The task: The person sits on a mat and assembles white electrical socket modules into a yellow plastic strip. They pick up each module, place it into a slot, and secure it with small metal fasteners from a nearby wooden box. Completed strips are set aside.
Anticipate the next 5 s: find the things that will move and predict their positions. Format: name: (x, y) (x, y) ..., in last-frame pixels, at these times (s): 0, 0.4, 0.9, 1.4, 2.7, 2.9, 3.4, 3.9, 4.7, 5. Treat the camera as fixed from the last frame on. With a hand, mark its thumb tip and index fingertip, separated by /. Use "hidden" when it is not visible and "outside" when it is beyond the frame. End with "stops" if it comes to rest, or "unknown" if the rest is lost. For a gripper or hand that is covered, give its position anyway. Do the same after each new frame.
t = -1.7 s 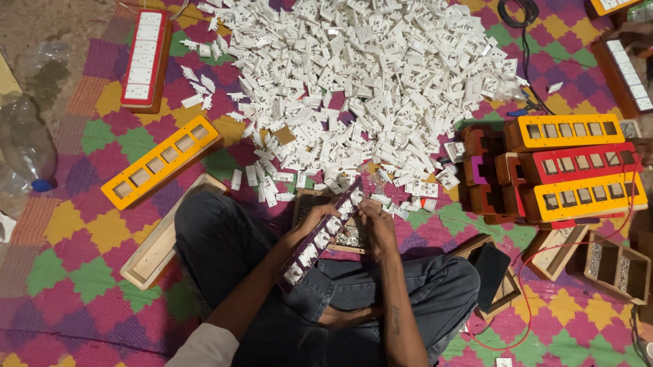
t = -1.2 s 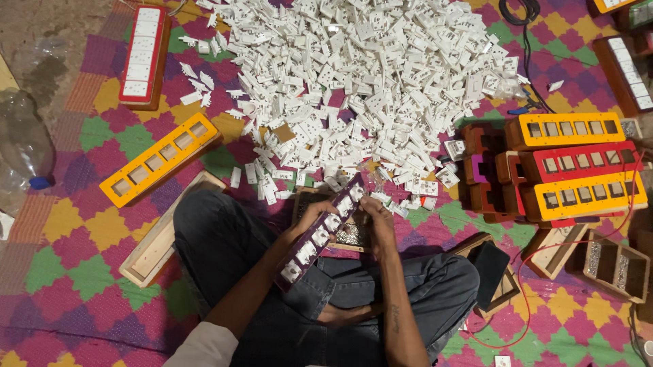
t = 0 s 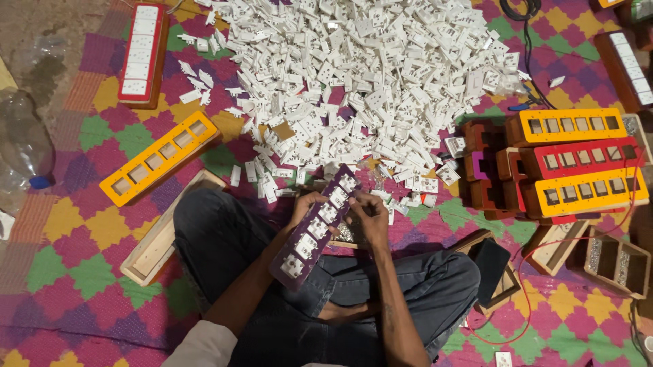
purple faceplate with white sockets: (316, 226) (313, 225) (319, 220) (316, 214) (342, 189) (326, 196) (281, 142) (131, 214) (165, 223) (162, 235)
left hand: (325, 197)/(346, 198) (322, 194)/(343, 199) (323, 192)/(349, 195) (321, 188)/(320, 179) (352, 207)/(332, 183) (341, 202)/(336, 190) (291, 185)/(299, 172) (150, 239)/(122, 210) (185, 242)/(156, 209) (183, 249)/(168, 210)
right hand: (351, 202)/(355, 195) (351, 200)/(353, 196) (355, 199)/(351, 205) (358, 195)/(340, 199) (348, 202)/(363, 179) (355, 203)/(358, 184) (331, 215)/(328, 208) (327, 225)/(328, 213) (324, 261)/(321, 243) (321, 251)/(324, 245)

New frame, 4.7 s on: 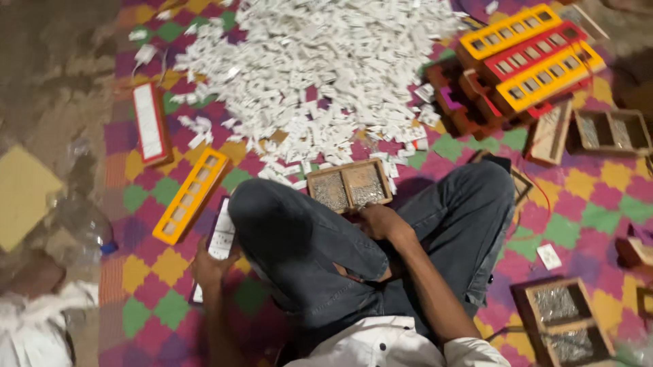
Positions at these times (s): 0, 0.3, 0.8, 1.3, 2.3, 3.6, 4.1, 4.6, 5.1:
purple faceplate with white sockets: (217, 246) (218, 257) (221, 245) (218, 233) (212, 209) (338, 135) (329, 142) (328, 146) (352, 176)
long wooden socket box base: (220, 269) (220, 269) (242, 193) (238, 206) (228, 195) (321, 153) (313, 159) (314, 163) (345, 192)
left hand: (239, 256)/(206, 237) (239, 263)/(216, 235) (241, 248)/(225, 220) (239, 242)/(229, 217) (217, 236)/(191, 220) (325, 136)/(318, 135) (319, 132)/(323, 138) (311, 140)/(317, 140) (297, 139)/(295, 142)
right hand: (359, 228)/(351, 216) (353, 220)/(354, 215) (350, 223)/(347, 217) (347, 228)/(346, 222) (359, 227)/(354, 220) (364, 155)/(358, 164) (351, 164)/(353, 164) (345, 171)/(356, 160) (372, 198)/(377, 198)

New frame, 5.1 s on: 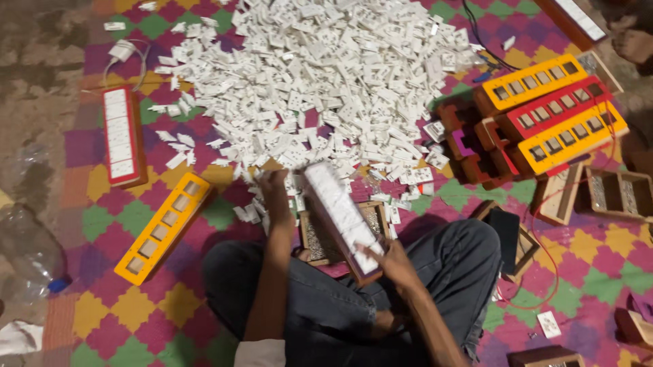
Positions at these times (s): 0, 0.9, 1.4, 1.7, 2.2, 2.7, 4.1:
yellow six-slot faceplate: (162, 227) (162, 227) (164, 242) (176, 239) (172, 241) (188, 269) (301, 144)
long wooden socket box base: (174, 236) (174, 236) (178, 245) (188, 243) (186, 243) (199, 264) (185, 270)
left hand: (284, 173)/(283, 175) (306, 180)/(306, 177) (173, 237)/(145, 218) (187, 261)/(161, 244) (187, 256)/(168, 248) (195, 291)/(160, 299) (303, 184)/(295, 170)
right hand: (362, 248)/(368, 243) (326, 232)/(326, 221) (323, 254)/(319, 244) (321, 253)/(318, 247) (323, 251)/(320, 247) (325, 240)/(323, 232) (332, 180)/(339, 167)

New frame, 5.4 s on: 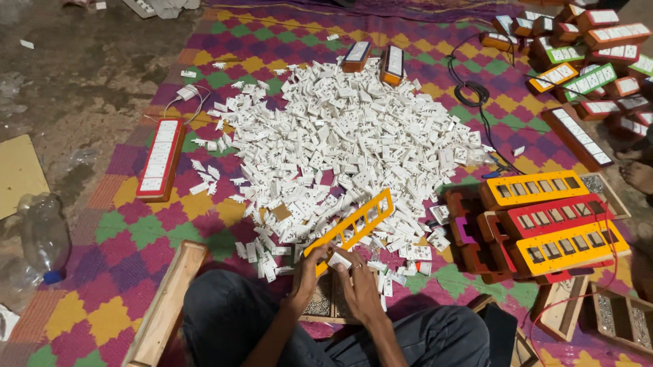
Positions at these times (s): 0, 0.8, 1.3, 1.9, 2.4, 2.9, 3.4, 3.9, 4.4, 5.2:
yellow six-slot faceplate: (349, 232) (373, 248) (347, 213) (336, 209) (345, 216) (352, 213) (349, 207) (351, 203) (336, 199) (335, 208)
white socket module: (340, 262) (338, 268) (331, 254) (329, 251) (333, 255) (337, 254) (339, 252) (339, 252) (329, 247) (330, 248)
left hand: (320, 247)/(330, 248) (337, 259)/(348, 251) (339, 264)/(317, 224) (340, 262)/(333, 241) (342, 267)/(335, 244) (345, 266)/(341, 250) (346, 267)/(340, 252) (346, 264)/(341, 246) (337, 256)/(332, 244) (337, 258)/(332, 246)
right hand: (340, 265)/(337, 248) (345, 271)/(356, 260) (336, 281)/(341, 271) (327, 293)/(327, 292) (350, 260)/(348, 254) (348, 261)/(340, 256) (354, 248)/(357, 271) (356, 249)/(348, 265) (360, 294)/(358, 292) (353, 263)/(355, 264)

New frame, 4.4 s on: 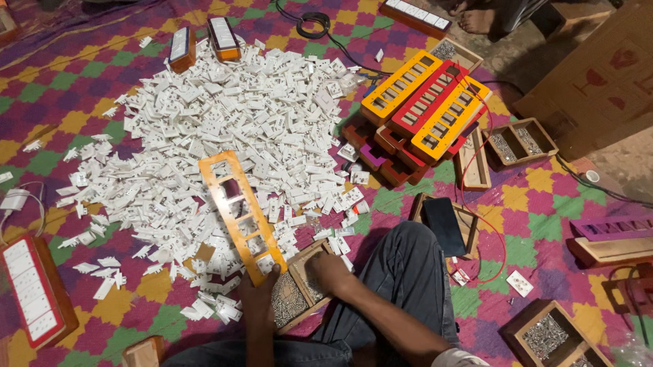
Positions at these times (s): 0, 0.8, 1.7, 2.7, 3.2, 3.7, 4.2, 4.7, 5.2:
yellow six-slot faceplate: (242, 217) (248, 225) (263, 219) (252, 231) (234, 233) (242, 262) (250, 256) (260, 241) (280, 236)
white socket module: (265, 264) (267, 264) (274, 266) (267, 268) (266, 271) (268, 287) (275, 280) (286, 283) (293, 290)
left hand: (277, 267)/(267, 259) (279, 269)/(269, 259) (283, 271)/(274, 261) (276, 273)/(264, 260) (278, 277)/(258, 261) (265, 272)/(259, 267) (274, 269)/(265, 269) (284, 271)/(272, 261) (297, 275)/(279, 255)
right hand: (322, 279)/(320, 278) (297, 261)/(300, 260) (289, 266)/(286, 261) (282, 274)/(281, 270) (289, 250)/(289, 242) (291, 202)/(295, 197) (314, 224)/(304, 214) (308, 253)/(304, 258) (299, 262)/(290, 260)

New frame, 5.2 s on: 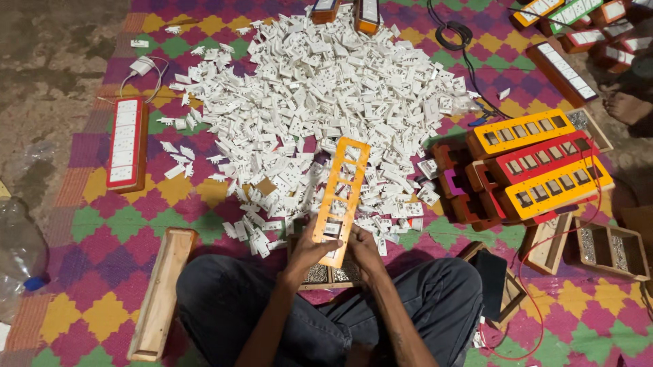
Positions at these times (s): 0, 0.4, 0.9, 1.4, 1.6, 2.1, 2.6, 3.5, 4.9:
yellow six-slot faceplate: (341, 202) (316, 193) (316, 200) (331, 202) (331, 202) (331, 202) (332, 203) (335, 201) (325, 204)
white socket module: (330, 253) (321, 241) (321, 244) (326, 250) (326, 250) (326, 251) (327, 250) (329, 251) hidden
white socket module: (333, 229) (317, 221) (317, 224) (326, 229) (326, 230) (326, 230) (327, 230) (330, 231) (323, 231)
left hand: (340, 241)/(332, 217) (326, 230)/(319, 214) (326, 233)/(320, 218) (334, 239)/(332, 226) (335, 239)/(332, 226) (334, 239)/(331, 226) (335, 239)/(333, 227) (336, 239)/(335, 226) (329, 238)/(326, 228)
right hand: (345, 233)/(338, 227) (322, 259)/(324, 250) (326, 254)/(325, 246) (338, 238)/(330, 233) (339, 238)/(330, 232) (340, 237)/(333, 233) (342, 234)/(333, 231) (344, 230)/(338, 237) (337, 236)/(335, 231)

